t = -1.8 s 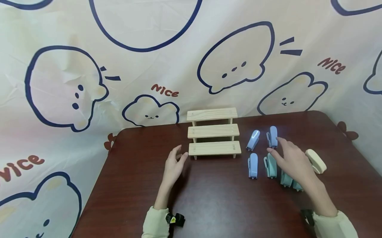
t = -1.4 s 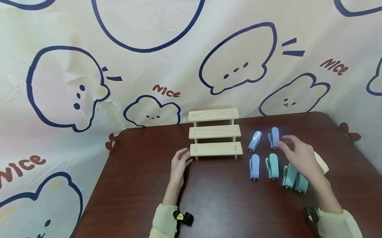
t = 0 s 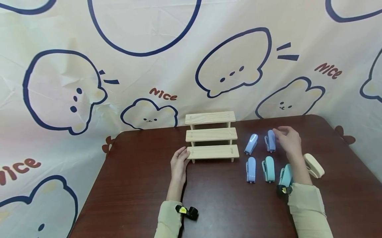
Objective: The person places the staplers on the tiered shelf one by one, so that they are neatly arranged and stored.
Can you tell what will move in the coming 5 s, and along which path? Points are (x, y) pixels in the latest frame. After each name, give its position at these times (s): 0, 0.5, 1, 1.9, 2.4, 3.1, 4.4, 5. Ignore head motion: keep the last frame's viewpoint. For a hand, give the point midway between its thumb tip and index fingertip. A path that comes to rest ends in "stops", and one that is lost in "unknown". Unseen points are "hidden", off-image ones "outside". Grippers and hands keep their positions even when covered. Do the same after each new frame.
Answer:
light blue stapler: (270, 140) (270, 141) (270, 140) (270, 140) (270, 139) (270, 137) (270, 132) (270, 131)
right hand: (274, 128) (270, 132) (269, 135) (268, 138) (269, 137) (269, 134) (269, 129) (268, 128)

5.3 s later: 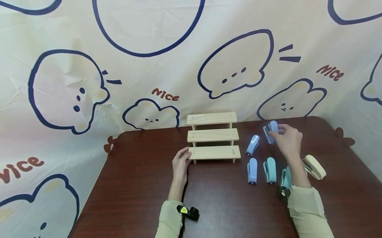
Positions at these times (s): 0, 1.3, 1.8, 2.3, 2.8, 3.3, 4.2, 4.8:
light blue stapler: (272, 132) (272, 131) (273, 130) (273, 130) (273, 125) (274, 117) (276, 109) (273, 103)
right hand: (271, 128) (272, 127) (272, 127) (272, 126) (274, 120) (276, 113) (277, 104) (273, 97)

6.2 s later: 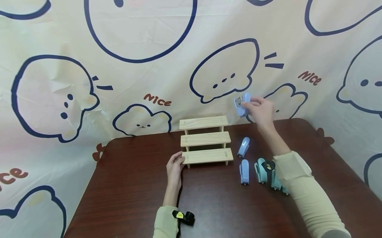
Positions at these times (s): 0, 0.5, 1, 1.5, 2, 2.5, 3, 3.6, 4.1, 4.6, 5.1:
light blue stapler: (242, 104) (237, 106) (230, 109) (226, 112) (225, 113) (223, 114) stops
right hand: (241, 100) (235, 102) (227, 105) (223, 108) (222, 110) (219, 110) stops

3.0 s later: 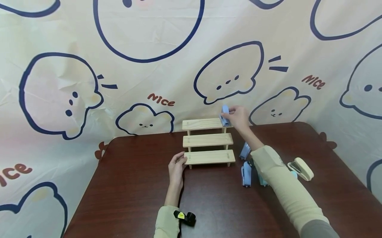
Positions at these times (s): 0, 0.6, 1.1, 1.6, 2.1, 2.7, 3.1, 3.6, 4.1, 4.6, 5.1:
right hand: (221, 112) (220, 113) (220, 113) (220, 113) (222, 111) (237, 118) (247, 124) (250, 129) (251, 135) (250, 135) (247, 137)

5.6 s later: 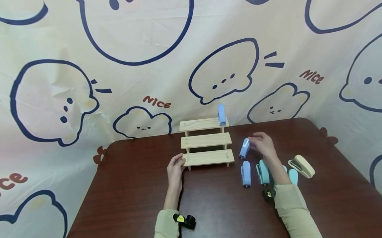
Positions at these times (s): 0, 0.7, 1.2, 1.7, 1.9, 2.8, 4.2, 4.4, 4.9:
light blue stapler: (245, 148) (245, 148) (245, 148) (244, 148) (245, 148) (244, 148) (246, 143) (247, 142) (247, 140)
right hand: (247, 136) (244, 139) (243, 141) (243, 141) (243, 140) (239, 142) (244, 137) (245, 136) (246, 133)

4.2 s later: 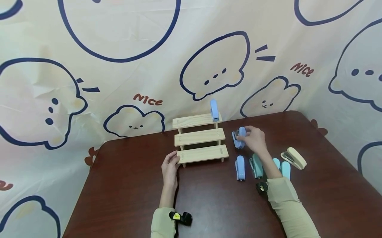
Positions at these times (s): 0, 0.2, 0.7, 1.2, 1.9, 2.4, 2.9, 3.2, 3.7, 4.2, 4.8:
light blue stapler: (239, 138) (240, 137) (240, 135) (241, 134) (242, 132) (243, 127) (242, 123) (242, 120) (241, 116) (240, 114) (239, 112)
right hand: (237, 133) (238, 132) (239, 129) (240, 127) (241, 124) (242, 118) (242, 114) (241, 111) (240, 106) (239, 105) (237, 103)

